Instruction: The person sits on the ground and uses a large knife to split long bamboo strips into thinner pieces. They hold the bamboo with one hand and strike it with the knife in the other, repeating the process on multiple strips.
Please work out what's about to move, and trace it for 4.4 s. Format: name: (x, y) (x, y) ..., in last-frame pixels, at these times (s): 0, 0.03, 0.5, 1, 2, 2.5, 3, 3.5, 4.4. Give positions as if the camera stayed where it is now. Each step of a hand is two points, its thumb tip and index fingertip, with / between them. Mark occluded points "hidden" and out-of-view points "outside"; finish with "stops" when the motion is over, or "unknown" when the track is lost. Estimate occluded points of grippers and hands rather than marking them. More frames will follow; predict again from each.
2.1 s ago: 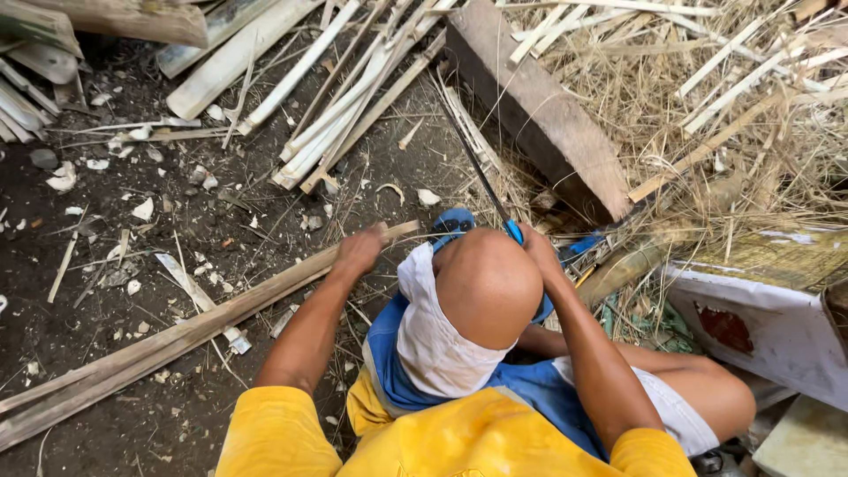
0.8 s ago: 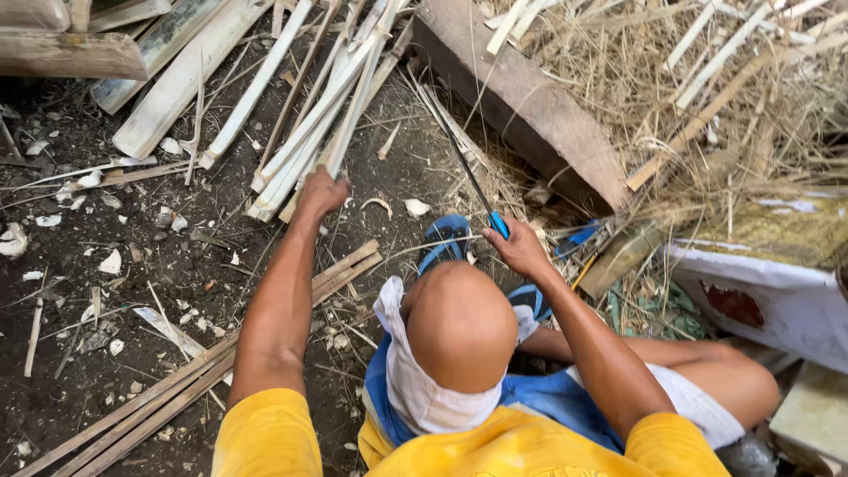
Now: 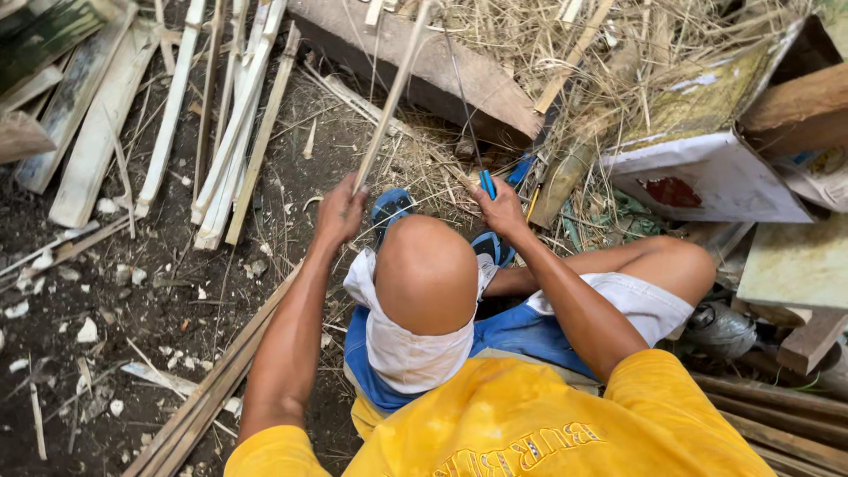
large knife with blue handle: (469, 126) (474, 126) (496, 131) (453, 115) (445, 123) (398, 183) (441, 100) (436, 95) (372, 156)
long bamboo strip: (395, 90) (405, 90) (426, 118) (436, 129) (438, 136) (431, 136) (425, 143) (405, 164) (354, 201)
left hand: (362, 190)/(362, 175) (368, 188)/(368, 175) (389, 191)/(394, 191) (389, 210)/(400, 215) (394, 224)/(401, 228) (389, 227)/(399, 229) (378, 240)/(383, 240) (343, 271)/(347, 257) (363, 209)/(352, 205)
right hand: (471, 188)/(481, 194) (475, 189)/(484, 195) (484, 184)/(492, 188) (493, 168)/(502, 147) (472, 163)/(490, 151) (449, 200)/(454, 180) (483, 142)/(499, 132) (477, 143)/(499, 136) (414, 184)/(434, 174)

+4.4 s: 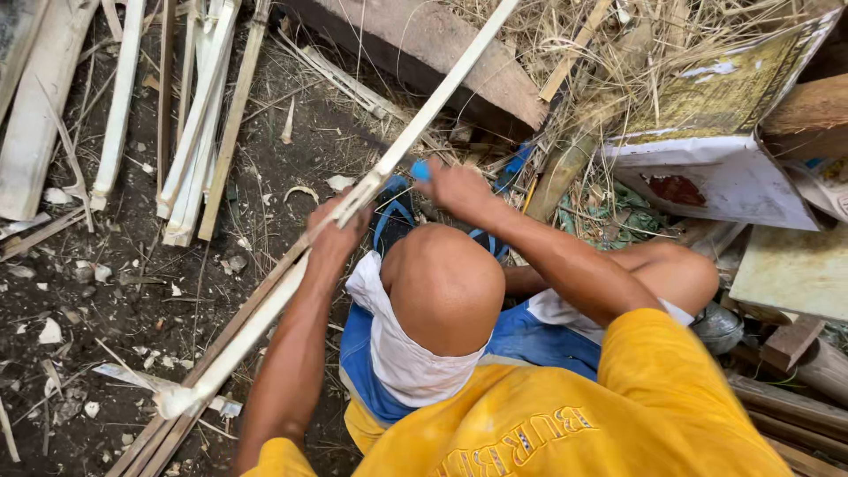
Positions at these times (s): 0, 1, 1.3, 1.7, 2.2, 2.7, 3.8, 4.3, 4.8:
large knife with blue handle: (378, 151) (409, 135) (382, 195) (389, 149) (450, 92) (374, 146) (454, 86) (441, 90) (444, 79)
long bamboo strip: (355, 201) (333, 226) (333, 229) (323, 217) (358, 210) (335, 208) (338, 236) (378, 201) (381, 198)
left hand: (365, 211)/(352, 204) (358, 210)/(356, 213) (355, 221)/(353, 230) (330, 237)/(329, 235) (328, 271)/(322, 272) (365, 190)/(362, 196) (344, 211)/(342, 190) (383, 212)/(362, 204) (368, 248)/(342, 217)
right hand: (423, 188)/(444, 176) (464, 176)/(470, 160) (446, 197)/(457, 181) (468, 167)/(475, 162) (493, 156)/(516, 147) (449, 159)/(472, 143) (508, 153)/(511, 143) (479, 156)/(491, 142) (499, 141)/(509, 127)

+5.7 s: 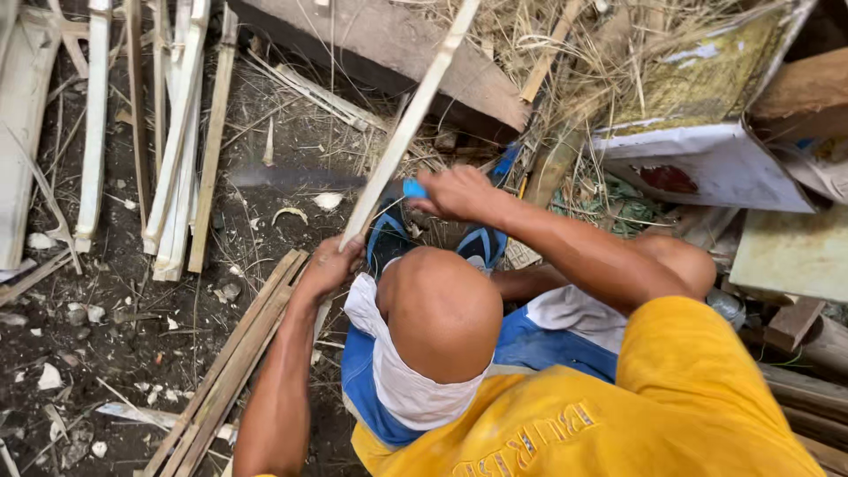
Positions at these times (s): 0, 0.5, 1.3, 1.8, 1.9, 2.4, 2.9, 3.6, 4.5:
large knife with blue handle: (342, 183) (440, 35) (485, 78) (490, 88) (482, 82) (463, 84) (451, 85) (465, 108) (409, 98)
long bamboo strip: (364, 212) (361, 202) (356, 142) (350, 147) (350, 147) (350, 147) (350, 147) (350, 147) (330, 242)
short white bamboo piece: hidden hidden hidden (426, 75) (441, 68) (467, 57) (455, 48) (547, 14) (547, 14)
left hand: (355, 235)/(354, 256) (341, 262)/(343, 277) (351, 135)/(332, 112) (398, 170)/(377, 137) (399, 143)/(388, 123) (424, 125)/(419, 127) (414, 122)/(415, 119) (457, 90)/(477, 39) (350, 227)/(345, 212)
right hand: (418, 205)/(439, 187) (464, 112)/(489, 101) (488, 148)/(481, 169) (495, 160)/(489, 175) (496, 159)/(488, 165) (477, 155)/(481, 164) (475, 161)/(481, 154) (469, 168)/(473, 174) (453, 162)/(473, 154)

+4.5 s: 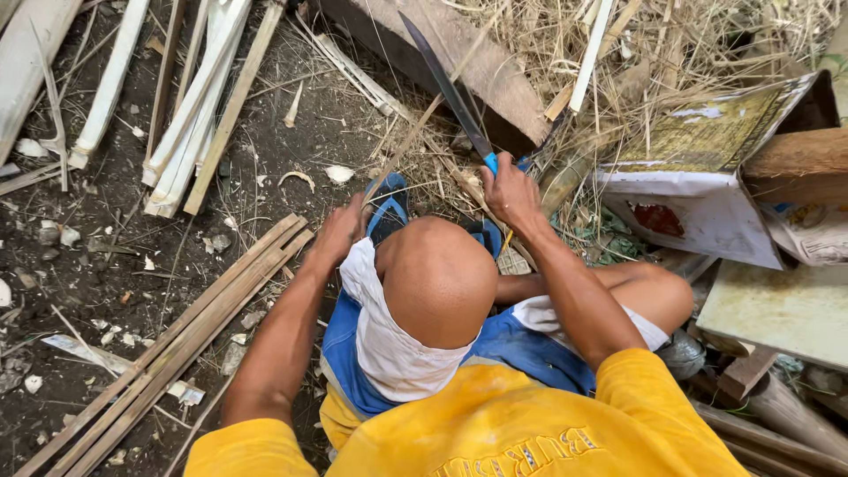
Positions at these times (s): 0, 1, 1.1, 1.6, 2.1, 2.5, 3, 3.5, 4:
large knife with blue handle: (453, 101) (470, 88) (487, 60) (472, 95) (466, 88) (427, 132) (372, 193) (470, 75) (466, 98)
long bamboo strip: (360, 212) (343, 208) (348, 209) (345, 219) (344, 219) (328, 237) (352, 212) (339, 218) (345, 225)
left hand: (368, 212)/(365, 198) (339, 220)/(332, 221) (344, 224)/(336, 225) (346, 219)/(349, 229) (352, 216)/(352, 235) (329, 238)/(325, 251) (359, 206)/(349, 203) (339, 230)/(332, 222) (350, 225)/(350, 214)
right hand: (482, 167)/(501, 165) (495, 139)/(519, 138) (508, 114)/(533, 124) (500, 145)/(520, 154) (484, 134)/(511, 135) (479, 171)/(493, 164) (438, 212)/(456, 197) (494, 132)/(521, 134) (496, 136)/(518, 138)

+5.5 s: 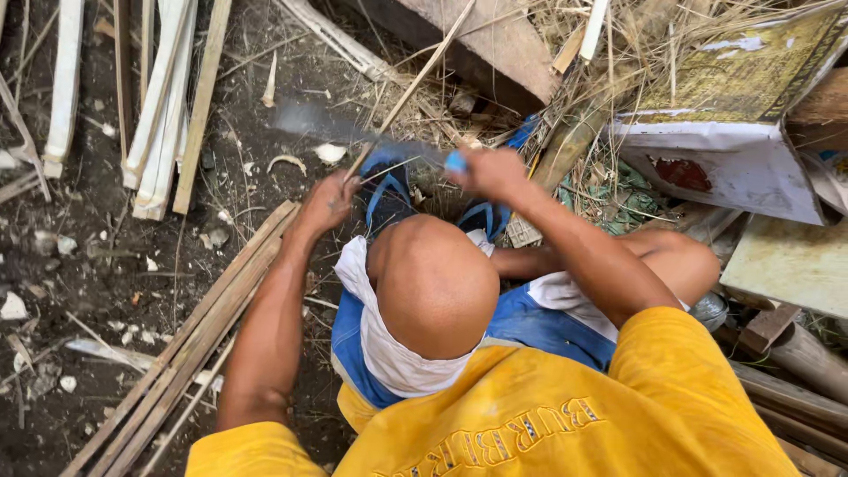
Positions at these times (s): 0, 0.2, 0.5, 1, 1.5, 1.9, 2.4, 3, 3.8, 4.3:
large knife with blue handle: (382, 142) (520, 41) (464, 67) (483, 58) (445, 20) (466, 109) (481, 59) (546, 69) (367, 171) (466, 60)
long bamboo strip: (331, 201) (325, 224) (315, 239) (292, 221) (258, 252) (57, 63) (40, 81) (416, 72) (415, 118) (404, 131)
left hand: (356, 177)/(353, 185) (351, 198)/(351, 200) (335, 203)/(334, 204) (363, 181)/(353, 162) (332, 153)/(333, 139) (228, 72)/(233, 47) (214, 148)/(235, 143) (369, 164)/(380, 179) (370, 204)/(367, 215) (344, 234)/(337, 254)
right hand: (450, 171)/(471, 152) (509, 92)/(523, 107) (494, 116)/(515, 116) (482, 118)/(494, 134) (491, 106)/(502, 81) (515, 183)/(527, 167) (495, 151)/(513, 143) (521, 144)/(536, 141) (439, 196)/(458, 180) (505, 114)/(533, 109)

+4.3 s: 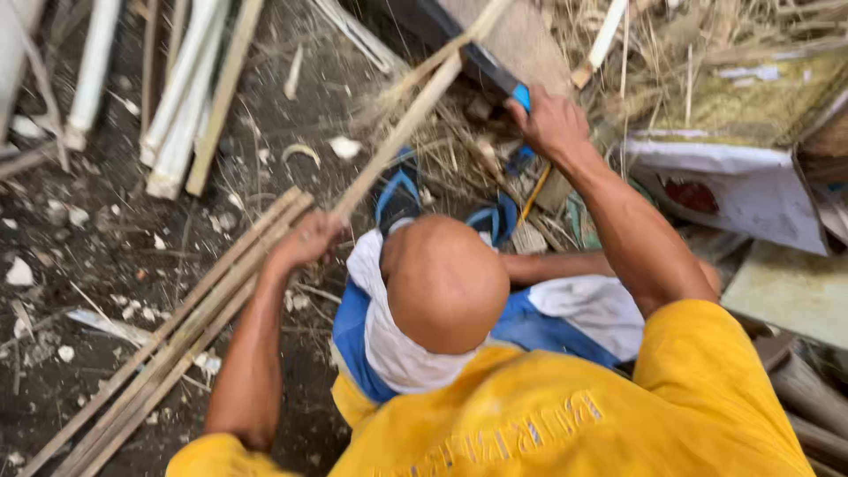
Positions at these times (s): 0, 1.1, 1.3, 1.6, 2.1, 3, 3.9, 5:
large knife with blue handle: (474, 56) (405, 142) (469, 78) (428, 114) (432, 91) (389, 156) (373, 155) (472, 55)
long bamboo strip: (411, 122) (394, 151) (401, 148) (396, 134) (381, 132) (385, 152) (368, 163) (337, 197)
left hand: (346, 220)/(338, 240) (357, 199)/(348, 201) (343, 212)/(335, 203) (317, 223)/(315, 226) (283, 258)/(272, 253) (339, 220)/(328, 221) (345, 207)/(339, 210) (324, 208)/(323, 197)
right hand: (510, 109)/(537, 107) (458, 180)/(477, 174) (501, 125)/(525, 125) (496, 154)/(513, 141) (507, 151)/(510, 142) (472, 182)/(485, 164) (454, 171)/(478, 160) (504, 97)/(530, 96)

